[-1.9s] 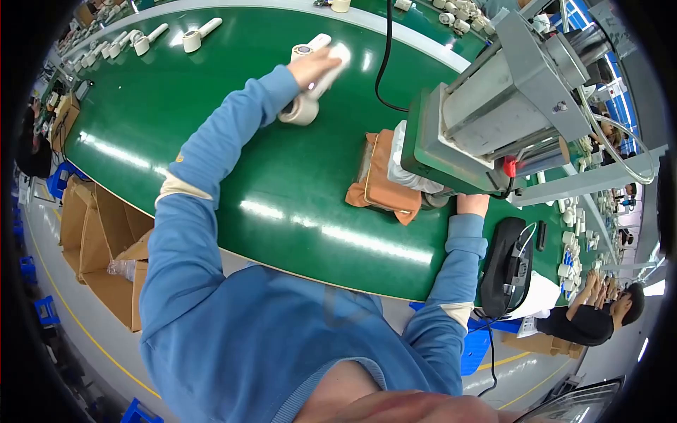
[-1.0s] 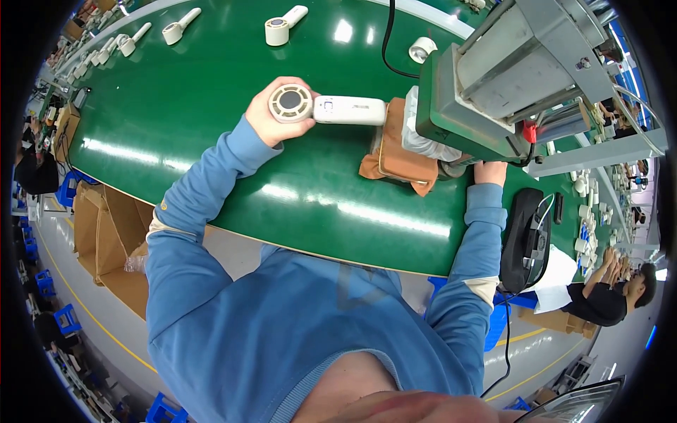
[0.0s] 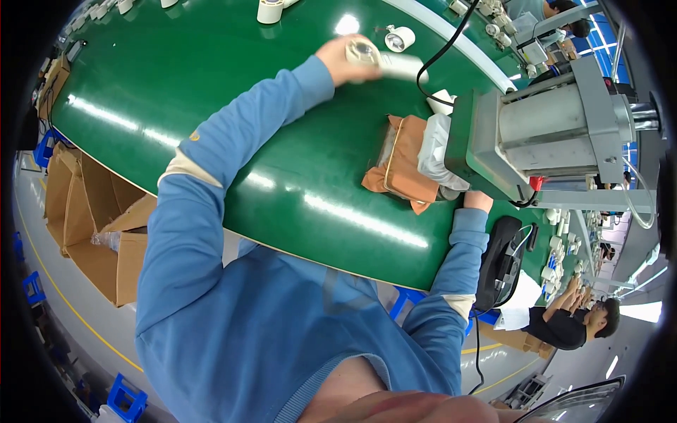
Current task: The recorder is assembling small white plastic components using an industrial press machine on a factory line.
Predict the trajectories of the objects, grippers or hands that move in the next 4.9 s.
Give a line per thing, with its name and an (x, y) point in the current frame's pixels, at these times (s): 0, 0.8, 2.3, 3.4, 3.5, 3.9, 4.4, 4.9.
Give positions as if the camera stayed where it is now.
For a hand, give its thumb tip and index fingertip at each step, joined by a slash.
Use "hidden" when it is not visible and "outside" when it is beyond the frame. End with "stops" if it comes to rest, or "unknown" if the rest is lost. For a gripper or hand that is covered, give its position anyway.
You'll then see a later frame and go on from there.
white handheld fan: (381, 60) outside stops
white handheld fan: (441, 102) (442, 89) (297, 128) (392, 139) (391, 133) (386, 132) (356, 27) hidden
left hand: (372, 85)/(377, 57) (421, 90)/(433, 80) (289, 145)/(283, 108) (361, 147)/(380, 115) (362, 141)/(381, 109) (366, 148)/(386, 122) (359, 44)/(341, 27) (318, 52)/(330, 55)

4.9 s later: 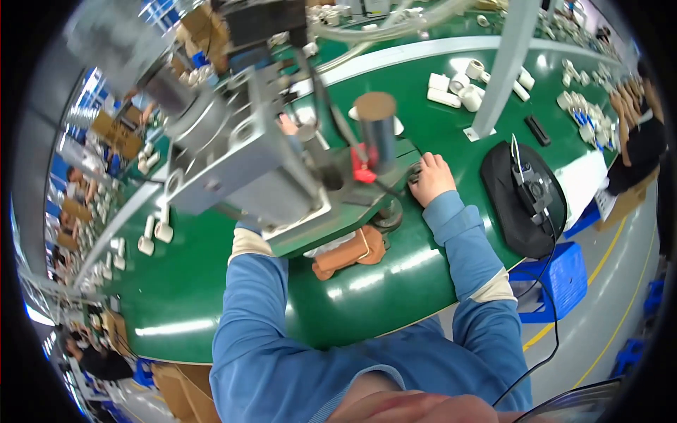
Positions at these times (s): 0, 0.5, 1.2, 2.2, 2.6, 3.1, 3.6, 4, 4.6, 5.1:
white handheld fan: hidden hidden (279, 246) (229, 177) (218, 189) stops
white handheld fan: hidden hidden hidden (322, 138) (298, 143) (267, 179) (273, 249) (308, 225) (283, 185) (242, 157)
left hand: (252, 193)/(262, 186) (245, 147)/(256, 143) (288, 258)/(272, 227) (258, 165)/(237, 164) (312, 151)/(322, 145) (264, 198)/(254, 178) (264, 270)/(251, 247) (305, 246)/(294, 218) (293, 209)/(282, 179) (269, 152)/(252, 145)
right hand: (416, 173)/(419, 166) (424, 164)/(427, 161) (422, 161)/(426, 153) (421, 158)/(428, 144) (424, 171)/(426, 160) (429, 164)/(434, 161) (425, 165)/(431, 157) (427, 162)/(431, 146) (434, 158)/(435, 141) (434, 151)/(433, 131)

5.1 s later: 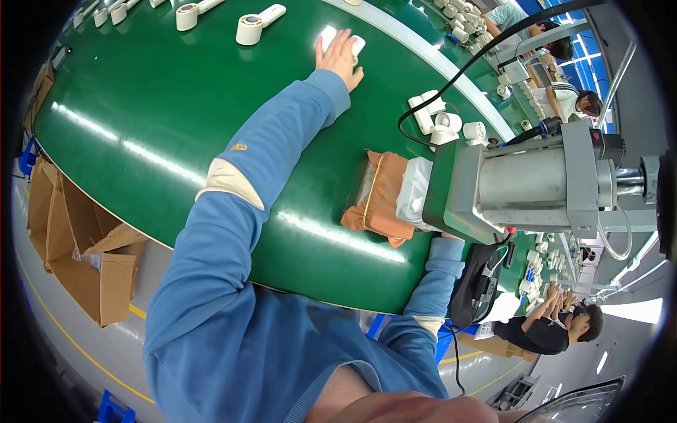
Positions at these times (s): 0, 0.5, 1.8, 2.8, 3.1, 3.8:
white handheld fan: (344, 44) (269, 24) stops
white handheld fan: (424, 110) (424, 110) (327, 137) (371, 183) (372, 182) (326, 29)
left hand: (360, 66)/(357, 46) (372, 80)/(384, 73) (307, 134)/(315, 93) (348, 189)/(356, 148) (343, 191)/(368, 162) (367, 64)/(365, 41)
right hand: (451, 194)/(464, 183) (439, 210)/(453, 199) (453, 199)/(464, 188) (447, 201)/(458, 192) (442, 198)/(454, 191) (439, 230)/(454, 220)

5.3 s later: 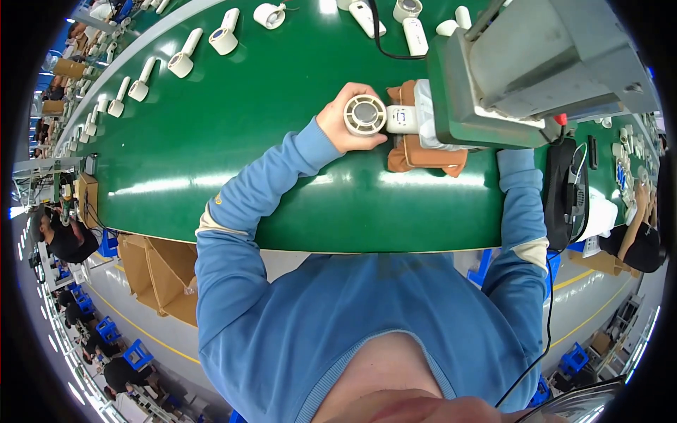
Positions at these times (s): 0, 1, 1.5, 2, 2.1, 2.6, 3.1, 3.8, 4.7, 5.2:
white handheld fan: (381, 116) (210, 90) (149, 92) stops
white handheld fan: (361, 15) (340, 26) (332, 84) (400, 118) (398, 118) (292, 22) (252, 36) (172, 80) stops
white handheld fan: (410, 26) (410, 26) (410, 26) (410, 26) (410, 26) (410, 26) (323, 24) (360, 130) (351, 33) (291, 37)
white handheld fan: (455, 23) (455, 23) (455, 23) (455, 23) (455, 23) (455, 23) (455, 23) (455, 23) (455, 23) (279, 28)
left hand: (377, 144)/(374, 101) (335, 4)/outside (322, 111)/(305, 81) (392, 140)/(390, 103) (395, 141)/(395, 104) (309, 34)/(286, 20) (300, 28)/(314, 9) (362, 144)/(346, 105) (384, 53)/(366, 30) (302, 43)/(288, 24)
right hand: (492, 102)/(510, 84) (514, 136)/(525, 125) (510, 93)/(481, 84) (539, 113)/(515, 90) (533, 110)/(513, 91) (534, 128)/(519, 112) (540, 130)/(524, 111) (535, 124)/(521, 110) (533, 124)/(521, 110) (520, 106)/(506, 93)

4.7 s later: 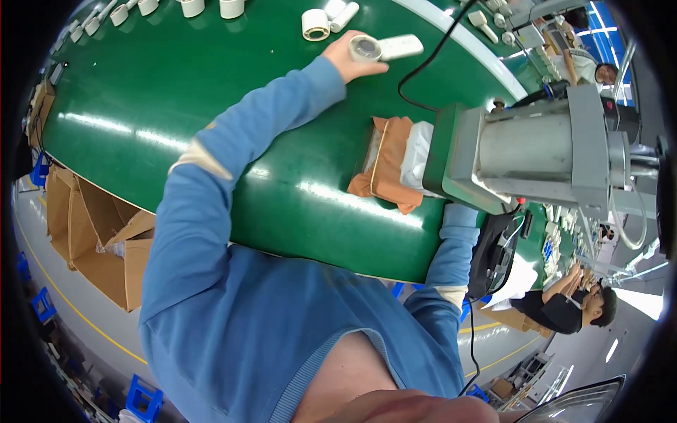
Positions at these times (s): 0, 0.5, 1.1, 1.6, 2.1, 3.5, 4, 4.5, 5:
white handheld fan: (383, 48) outside stops
white handheld fan: (327, 20) (313, 9) (260, 35) (222, 102) (354, 142) (337, 5) stops
white handheld fan: hidden (445, 94) (445, 94) (445, 94) (445, 94) (373, 52) (363, 100) (315, 134) (402, 155)
left hand: (381, 74)/(375, 46) (309, 31)/(308, 7) (254, 47)/(252, 21) (203, 120)/(206, 90) (329, 153)/(347, 119) (428, 70)/(420, 48) (309, 107)/(322, 113) (279, 138)/(280, 109) (347, 146)/(363, 115)
right hand: (485, 183)/(477, 167) (478, 164)/(469, 148) unknown

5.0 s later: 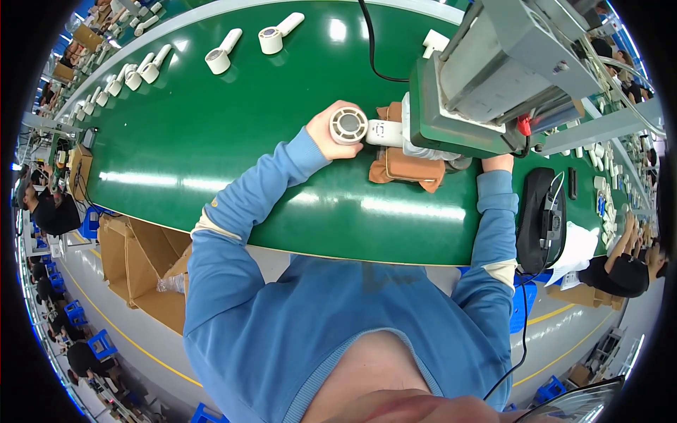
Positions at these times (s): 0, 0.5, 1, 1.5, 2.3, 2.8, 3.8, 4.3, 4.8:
white handheld fan: (366, 128) (341, 122) (313, 23) (253, 25) stops
white handheld fan: (435, 43) (435, 43) (435, 43) (345, 28) (285, 129) (347, 111) (375, 123) (303, 23) (279, 39)
white handheld fan: hidden (408, 66) (408, 66) (408, 66) (408, 66) (408, 66) (408, 66) (408, 66) (339, 49)
left hand: (355, 146)/(360, 114) (357, 150)/(367, 117) (343, 41)/(319, 33) (347, 28)/(339, 20) (301, 141)/(297, 110) (344, 138)/(337, 100) (378, 159)/(379, 125) (317, 47)/(297, 35) (318, 80)/(311, 64)
right hand: (485, 136)/(493, 126) (478, 132)/(489, 124) (480, 117)/(477, 116) (486, 134)/(481, 123) (490, 139)/(500, 135) (486, 134)/(490, 130) (508, 147)/(497, 134) (515, 150)/(502, 134) (514, 143)/(501, 126)

